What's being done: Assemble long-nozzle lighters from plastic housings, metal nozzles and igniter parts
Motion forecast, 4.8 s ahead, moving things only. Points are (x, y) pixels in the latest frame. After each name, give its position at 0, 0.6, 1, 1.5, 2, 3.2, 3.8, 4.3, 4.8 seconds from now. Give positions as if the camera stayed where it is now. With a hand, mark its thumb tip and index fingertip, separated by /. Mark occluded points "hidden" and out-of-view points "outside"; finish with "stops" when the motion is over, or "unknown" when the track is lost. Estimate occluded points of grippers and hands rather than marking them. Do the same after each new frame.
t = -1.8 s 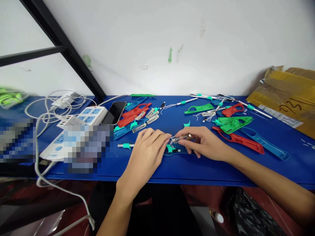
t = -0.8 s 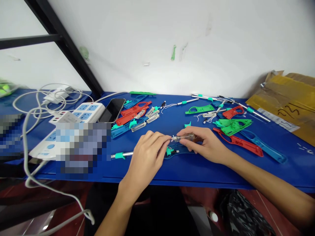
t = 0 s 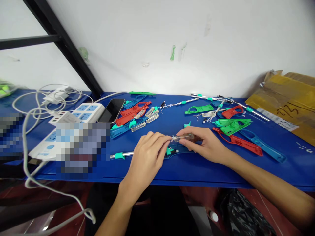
clear plastic fuel tank: (186, 138) (184, 139) (184, 140) (185, 144) (180, 146) (182, 147) (180, 148) stops
left hand: (168, 142)/(172, 141) (169, 142)/(173, 141) (169, 141)/(171, 143) (170, 143)/(171, 146) (170, 144)/(173, 148) (163, 157)/(163, 150) (166, 160)/(164, 147) (170, 161)/(169, 150) (170, 161)/(169, 151)
right hand: (179, 141)/(176, 138) (180, 143)/(175, 140) (181, 144)/(176, 141) (182, 148)/(174, 143) (183, 150)/(174, 146) (184, 149)/(180, 146) (184, 149)/(178, 144) (183, 149)/(178, 148) (185, 150)/(176, 148)

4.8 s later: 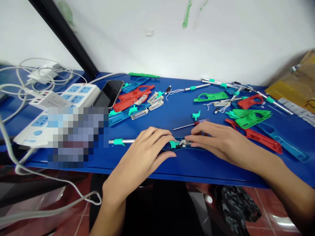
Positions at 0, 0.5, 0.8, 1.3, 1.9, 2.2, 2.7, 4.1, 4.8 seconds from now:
clear plastic fuel tank: (187, 142) (186, 141) (186, 141) (186, 141) (186, 141) (185, 137) (184, 132) (188, 132) (188, 132)
blue lighter housing with metal nozzle: (173, 145) (173, 145) (173, 144) (173, 145) (171, 143) (169, 141) (167, 135) (167, 136) (169, 136)
left hand: (176, 155)/(175, 143) (176, 155)/(176, 142) (176, 155)/(176, 143) (176, 155)/(176, 143) (174, 153)/(174, 137) (172, 149)/(167, 137) (165, 140)/(163, 132) (154, 129)/(160, 122) (161, 135)/(162, 125)
right hand: (195, 143)/(183, 140) (194, 144)/(184, 140) (195, 144)/(184, 140) (194, 144)/(185, 140) (190, 143)/(183, 139) (189, 140)/(188, 139) (193, 139)/(186, 135) (209, 102)/(205, 98) unknown

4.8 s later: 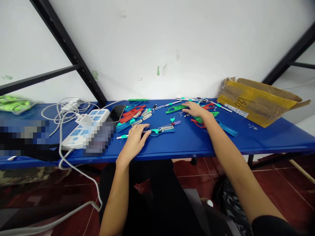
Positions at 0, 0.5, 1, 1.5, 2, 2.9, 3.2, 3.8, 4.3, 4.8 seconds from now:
blue housing cover half: (227, 128) (202, 123) (167, 116) (159, 121) (158, 120) (158, 129) stops
left hand: (150, 131)/(151, 126) (150, 132)/(151, 126) (152, 133)/(151, 127) (151, 134)/(150, 126) (149, 133)/(150, 127) (147, 133)/(149, 134) (146, 133)/(149, 133) (147, 134)/(147, 132) (147, 134)/(148, 129) (147, 134)/(149, 131)

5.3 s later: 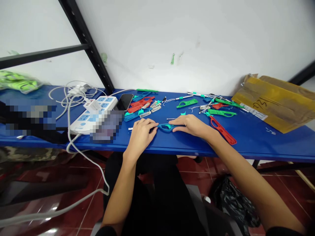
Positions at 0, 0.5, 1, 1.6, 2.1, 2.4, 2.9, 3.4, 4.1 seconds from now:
right hand: (172, 131)/(167, 125) (173, 130)/(168, 126) (173, 131)/(169, 125) (174, 130)/(168, 126) (173, 128)/(168, 124) (173, 126)/(168, 124) (173, 124)/(168, 123) stops

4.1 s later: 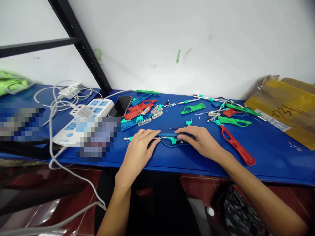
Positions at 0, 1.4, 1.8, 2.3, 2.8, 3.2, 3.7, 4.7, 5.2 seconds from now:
blue housing cover half: (174, 136) (175, 139) (176, 140) (177, 142) (176, 142) (177, 142) (174, 141) (172, 141) (170, 140)
right hand: (178, 136)/(173, 134) (178, 142)/(174, 140) (177, 144)/(175, 141) (178, 146)/(175, 143) (178, 146)/(174, 141) (178, 146)/(174, 141) (178, 146)/(170, 138) stops

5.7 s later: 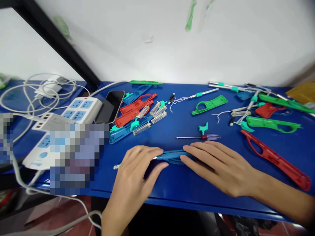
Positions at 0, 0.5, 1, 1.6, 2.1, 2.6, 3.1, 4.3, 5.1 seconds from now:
blue lighter housing with metal nozzle: (172, 159) (172, 162) (174, 164) (174, 161) (176, 162) (176, 162) (175, 162) (176, 166) (179, 170)
blue housing cover half: (177, 154) (177, 157) (181, 158) (185, 154) (185, 156) (185, 157) (186, 157) (186, 160) (190, 164)
left hand: (163, 162)/(165, 154) (163, 166)/(164, 158) (161, 168)/(163, 162) (160, 166)/(161, 162) (158, 164)/(164, 156) (158, 163)/(164, 157) (159, 165)/(164, 159) (158, 166)/(165, 159) (163, 170)/(169, 161)
right hand: (201, 168)/(181, 160) (197, 170)/(182, 167) (191, 167)/(187, 170) (192, 165)/(186, 143) (195, 160)/(187, 149) (192, 166)/(185, 150) (192, 165)/(187, 149) (193, 170)/(189, 154) unknown

